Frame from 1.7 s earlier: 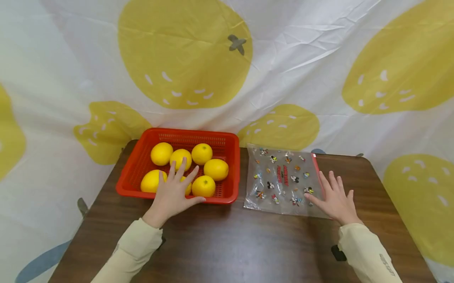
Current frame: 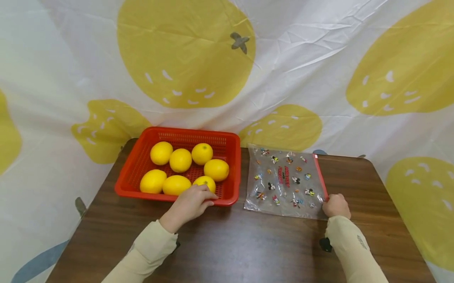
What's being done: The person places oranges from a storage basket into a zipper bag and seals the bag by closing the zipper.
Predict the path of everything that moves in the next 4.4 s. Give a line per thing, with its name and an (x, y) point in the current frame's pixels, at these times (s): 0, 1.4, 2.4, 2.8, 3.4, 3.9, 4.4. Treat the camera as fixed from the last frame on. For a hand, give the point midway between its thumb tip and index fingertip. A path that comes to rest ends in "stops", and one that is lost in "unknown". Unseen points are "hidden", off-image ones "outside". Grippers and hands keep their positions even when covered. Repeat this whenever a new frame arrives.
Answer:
clear zipper bag with cartoon prints and red zip: (284, 182) (292, 186) (302, 171) (301, 169) (292, 176) (288, 178) (290, 182)
left hand: (219, 198) (219, 198) (219, 198) (219, 198) (219, 198) (232, 156) (244, 153)
right hand: (324, 200) (335, 174) (343, 150) (341, 148) (334, 152) (332, 154) (334, 157)

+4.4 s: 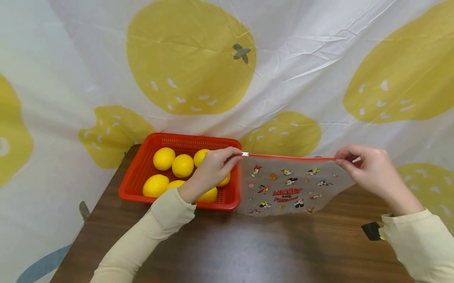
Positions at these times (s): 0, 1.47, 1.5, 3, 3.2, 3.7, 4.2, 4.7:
right hand: (332, 161) (254, 155) (253, 155) (279, 156) (287, 157) (315, 157) (346, 156) (339, 144)

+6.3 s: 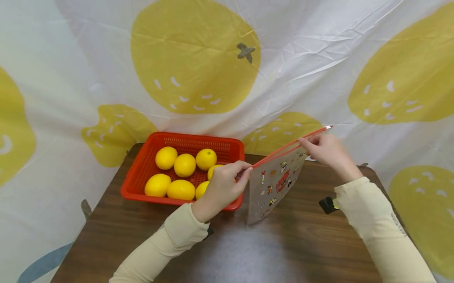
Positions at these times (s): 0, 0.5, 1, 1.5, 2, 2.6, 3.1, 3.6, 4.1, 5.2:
clear zipper bag with cartoon prints and red zip: (280, 177) (279, 178) (275, 178) (276, 178) (280, 179) (281, 180) (278, 179) (277, 181) (280, 184) (294, 190)
left hand: (253, 169) (256, 170) (276, 144) (263, 140) (247, 142) (243, 147) (250, 153) (247, 155) (250, 158) (216, 182)
right hand: (301, 146) (301, 147) (296, 147) (300, 152) (308, 157) (305, 154) (290, 160) (295, 159) (292, 155) (290, 160)

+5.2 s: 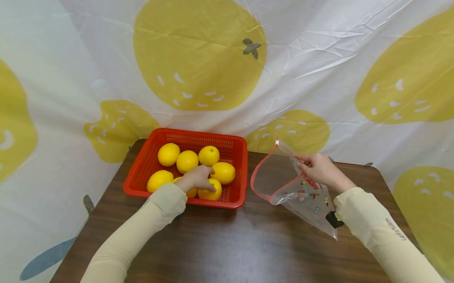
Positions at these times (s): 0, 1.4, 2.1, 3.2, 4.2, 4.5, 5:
yellow orange: (210, 189) (211, 191) (211, 187) (243, 167) (265, 175) (266, 179) (265, 184)
left hand: (219, 180) (221, 186) (219, 180) (239, 159) (264, 168) (266, 171) (268, 176)
right hand: (294, 159) (290, 166) (291, 165) (291, 166) (290, 164) (289, 164) (286, 164)

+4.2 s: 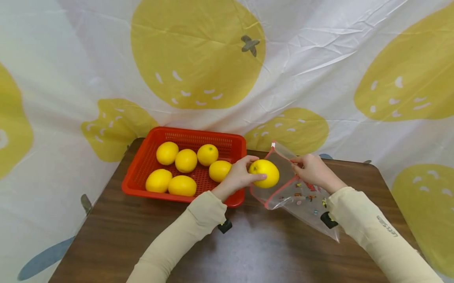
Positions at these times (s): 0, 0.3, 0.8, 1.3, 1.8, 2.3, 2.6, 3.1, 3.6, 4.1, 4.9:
yellow orange: (264, 174) (265, 178) (264, 183) (290, 192) (311, 187) stops
left hand: (263, 166) (265, 170) (267, 175) (266, 172) (244, 165) (207, 156) (197, 161) (195, 171) (196, 180) (196, 181) (199, 172)

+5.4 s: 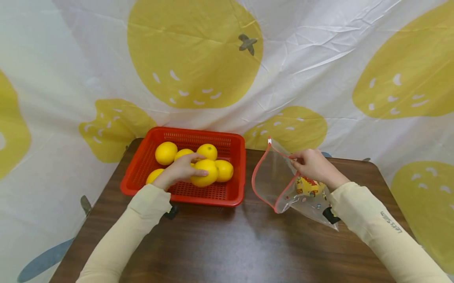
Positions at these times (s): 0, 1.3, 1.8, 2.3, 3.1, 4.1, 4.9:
yellow orange: (203, 173) (260, 176) (261, 179) (275, 192) (283, 194) stops
left hand: (211, 164) (262, 166) (265, 169) (264, 169) (218, 157) (172, 171) (172, 175)
right hand: (289, 160) (288, 160) (288, 159) (290, 160) (295, 158) stops

